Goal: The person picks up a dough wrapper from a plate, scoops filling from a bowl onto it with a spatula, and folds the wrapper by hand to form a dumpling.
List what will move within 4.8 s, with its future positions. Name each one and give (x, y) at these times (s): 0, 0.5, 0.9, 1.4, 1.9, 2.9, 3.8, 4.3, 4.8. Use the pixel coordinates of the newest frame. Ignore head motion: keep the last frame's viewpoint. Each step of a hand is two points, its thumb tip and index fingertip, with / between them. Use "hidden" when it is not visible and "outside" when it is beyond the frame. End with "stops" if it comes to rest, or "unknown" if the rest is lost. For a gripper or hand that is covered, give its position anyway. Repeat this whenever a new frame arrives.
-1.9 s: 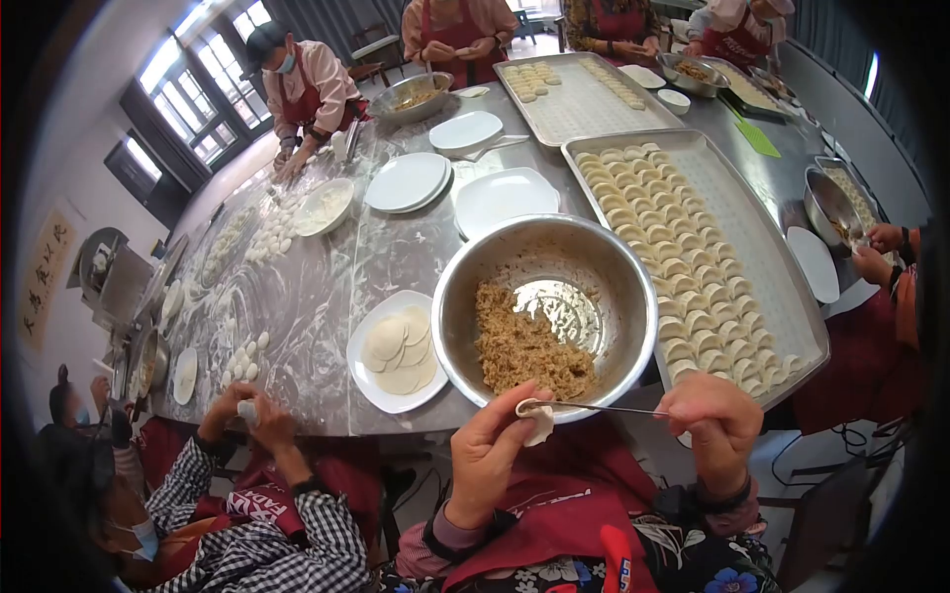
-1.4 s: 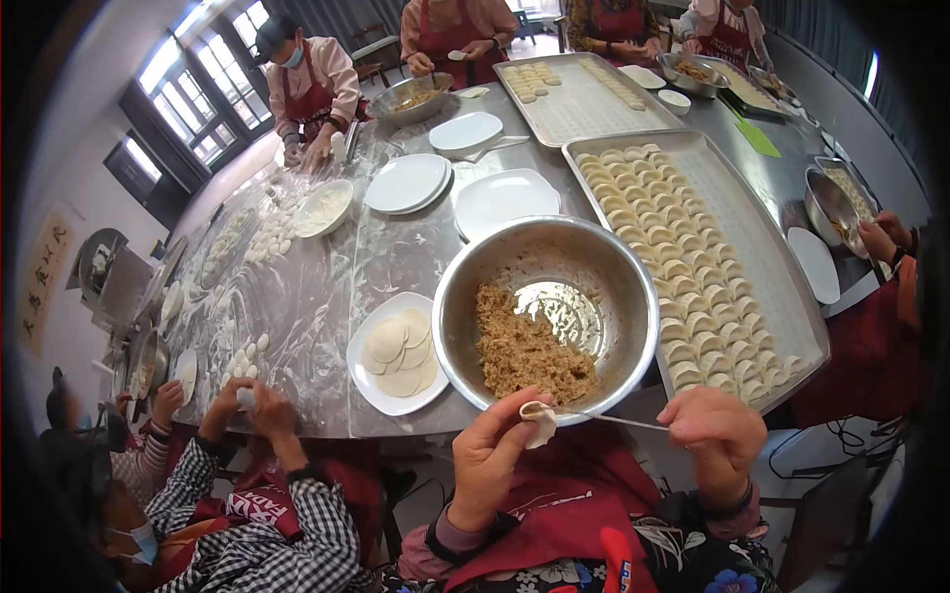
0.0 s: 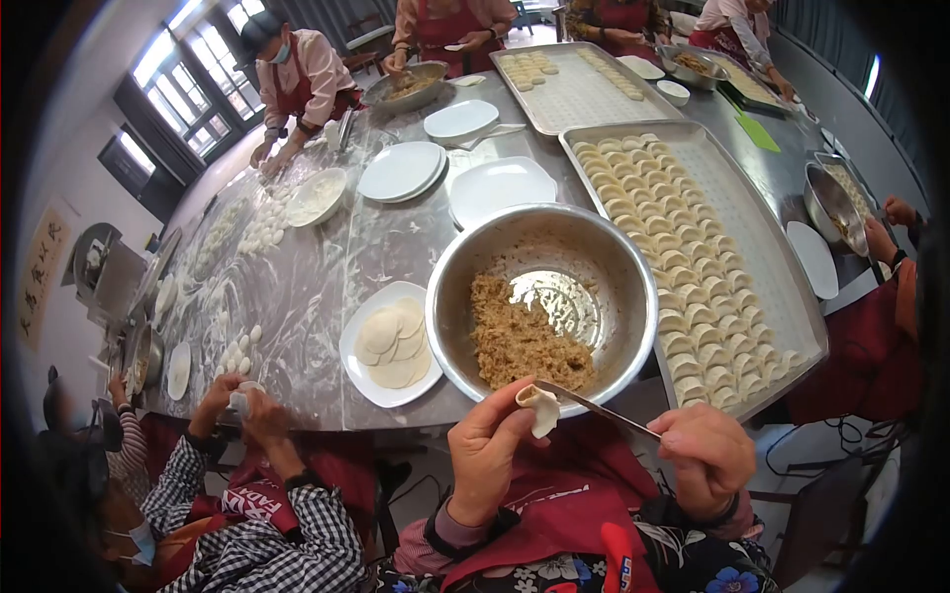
metal filling spatula: (598, 409) (596, 407) (597, 408) (594, 423) (597, 418) (600, 417) (621, 367) (615, 362) (627, 359)
dumpling wrapper with filling: (540, 409) (542, 409) (541, 411) (542, 412) (540, 409) (539, 414) (503, 402) (551, 406) (562, 414)
left hand: (524, 415)/(528, 381) (524, 414)/(529, 381) (524, 411)/(531, 381) (527, 410)/(533, 378) (526, 409)/(533, 378) (528, 412)/(536, 382) (494, 403)/(498, 374) (537, 403)/(545, 374) (548, 420)/(558, 390)
right hand: (663, 446)/(667, 439) (655, 447)/(659, 440) (655, 447)/(659, 440) (645, 468)/(645, 456) (649, 465)/(646, 452) (666, 457)/(667, 445) (660, 392)/(659, 381) (639, 377)/(652, 351) (567, 426)/(579, 399)

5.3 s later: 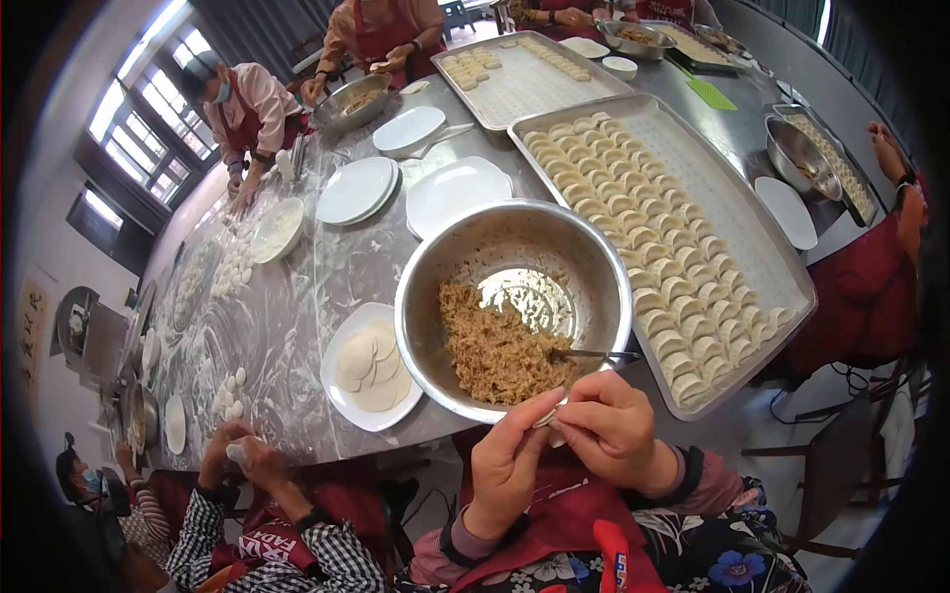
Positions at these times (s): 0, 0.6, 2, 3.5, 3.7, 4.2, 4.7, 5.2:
dumpling wrapper with filling: (552, 423) (551, 424) (565, 424) (544, 414) (547, 416) (563, 404) (579, 405) (587, 409)
left hand: (542, 429)/(549, 398) (541, 429)/(537, 384) (555, 435)/(530, 381) (517, 425)/(529, 390) (519, 418)/(540, 382) (526, 401)/(559, 372) (530, 391)/(568, 358) (545, 403)/(583, 371)
right hand: (557, 424)/(562, 414) (556, 420)/(560, 410) (555, 434)/(543, 419) (553, 415)/(543, 397) (559, 410)/(547, 397) (568, 404)/(562, 395) (585, 405)/(576, 371) (589, 397)/(585, 379)

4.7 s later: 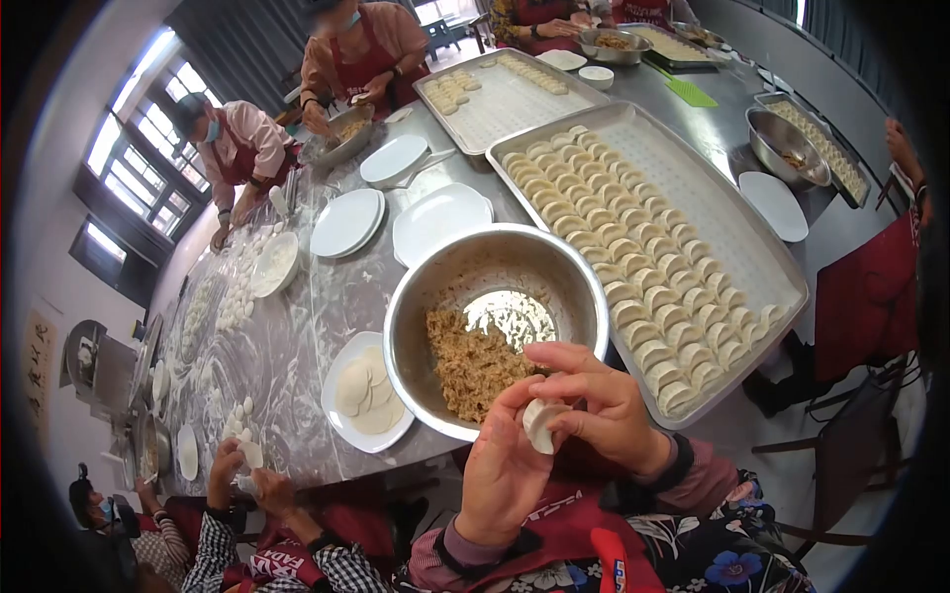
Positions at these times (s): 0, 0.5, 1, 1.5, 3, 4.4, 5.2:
dumpling wrapper with filling: (543, 424) (553, 427) (545, 444) (553, 435) (555, 440) hidden (562, 464)
left hand: (493, 413)/(532, 380) (509, 423)/(549, 391) (504, 422)/(552, 401) (509, 418)/(554, 396) (516, 426)/(560, 404) (541, 428)/(578, 425) (544, 432)/(582, 419)
right hand: (551, 423)/(537, 392) (556, 415)/(550, 399) (556, 435)/(545, 425) (564, 429)/(549, 412) (564, 445)/(558, 407) (562, 482)/(561, 474) (572, 465)/(566, 457)

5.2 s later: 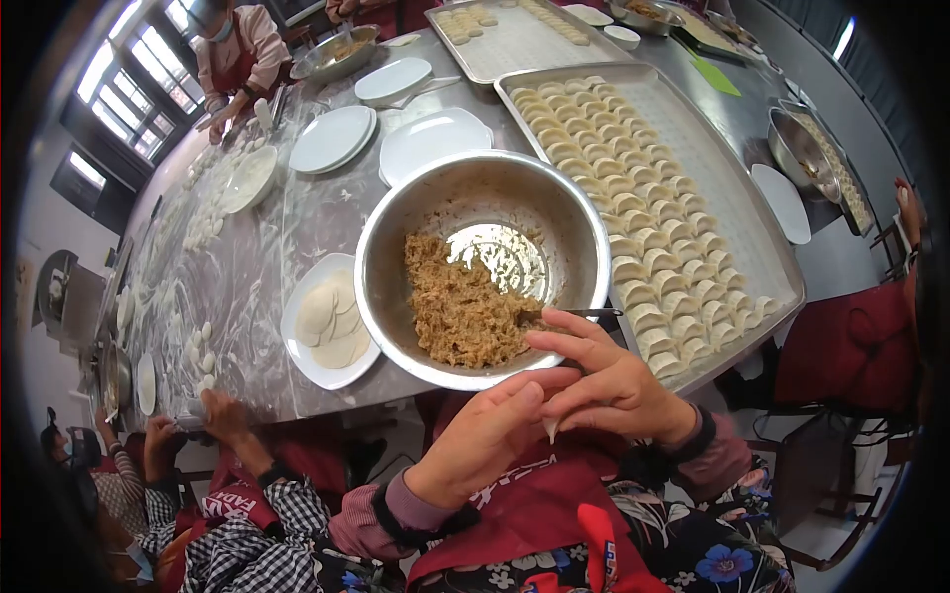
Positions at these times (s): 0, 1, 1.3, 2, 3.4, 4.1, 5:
dumpling wrapper with filling: (551, 425) (564, 394) (565, 390) (550, 403) (577, 395) (574, 403) (578, 419)
left hand: (537, 386)/(576, 375) (508, 368)/(570, 348) (508, 369)/(569, 348) (560, 425)/(579, 379) (564, 395)/(577, 364) (572, 398)/(582, 371) (572, 408)/(587, 391)
right hand: (561, 428)/(555, 418) (572, 390)/(566, 375) (577, 398)/(576, 363) (620, 370)/(569, 333) (612, 422)/(584, 346) (609, 375)/(562, 349) (612, 387)/(564, 370)

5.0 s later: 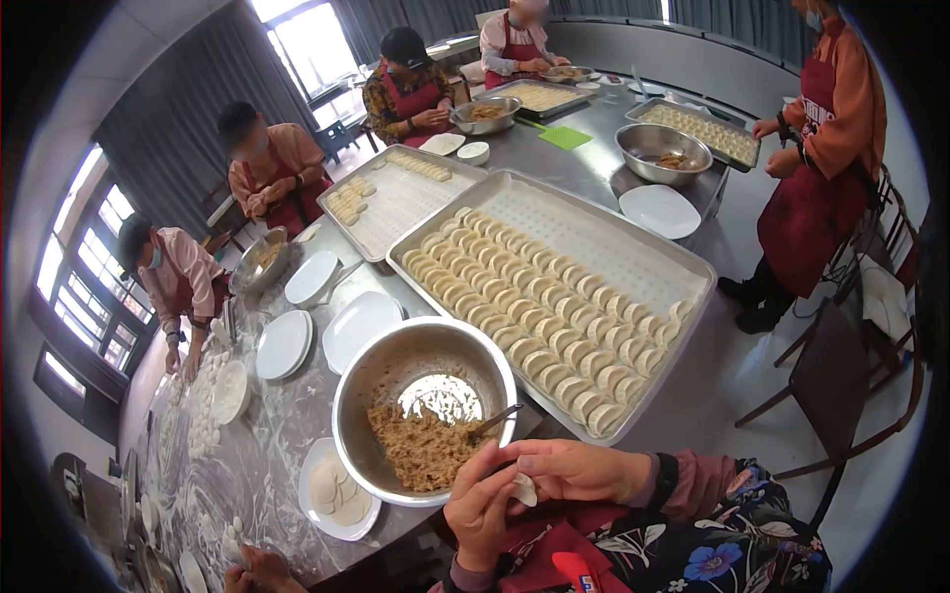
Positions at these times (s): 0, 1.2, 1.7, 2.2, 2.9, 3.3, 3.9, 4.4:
dumpling wrapper with filling: (524, 489) (657, 299) (662, 294) (664, 302) stops
left hand: (511, 483)/(513, 468) (431, 459)/(429, 439) (436, 455)/(434, 437) (432, 458)/(433, 441) (364, 481)/(359, 463) (306, 509)/(295, 501) (327, 482)/(319, 471) (329, 493)/(318, 475)
right hand: (520, 459)/(488, 461) (664, 299)/(655, 294) (671, 287)/(661, 280) (671, 297)/(663, 292) (670, 297)/(665, 292) (665, 290)/(656, 282) (535, 439)/(524, 426) (528, 447)/(518, 435)

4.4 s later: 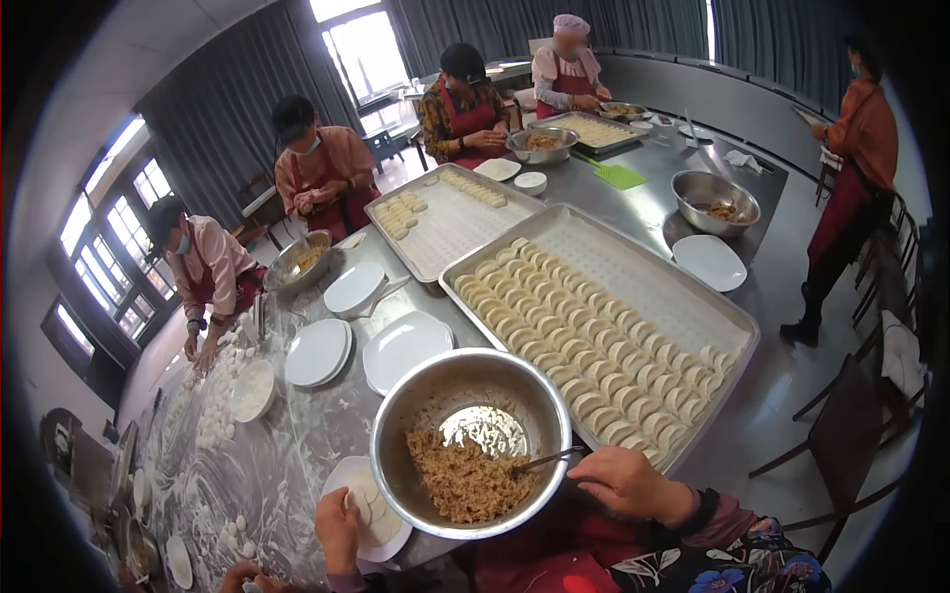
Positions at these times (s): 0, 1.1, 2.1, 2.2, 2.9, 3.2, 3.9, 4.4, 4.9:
metal filling spatula: (548, 460) (546, 463) (474, 421) (477, 429) (499, 439) (493, 463) (475, 524) (494, 490) (500, 480)
round dough wrapper: (361, 492) (374, 533) (395, 540) (396, 540) (409, 541) (443, 515) (454, 500) (463, 504) (459, 508)
left hand: (353, 511)/(345, 492) (362, 531)/(359, 521) (365, 542)/(367, 521) unknown
right hand: (583, 488)/(576, 476) (554, 474)/(548, 456) (486, 417)/(483, 413) (488, 418)/(486, 415) (510, 412)/(503, 420) (522, 441)/(507, 446) (527, 554)/(503, 549) (539, 464)/(521, 464) (540, 446)/(524, 448)

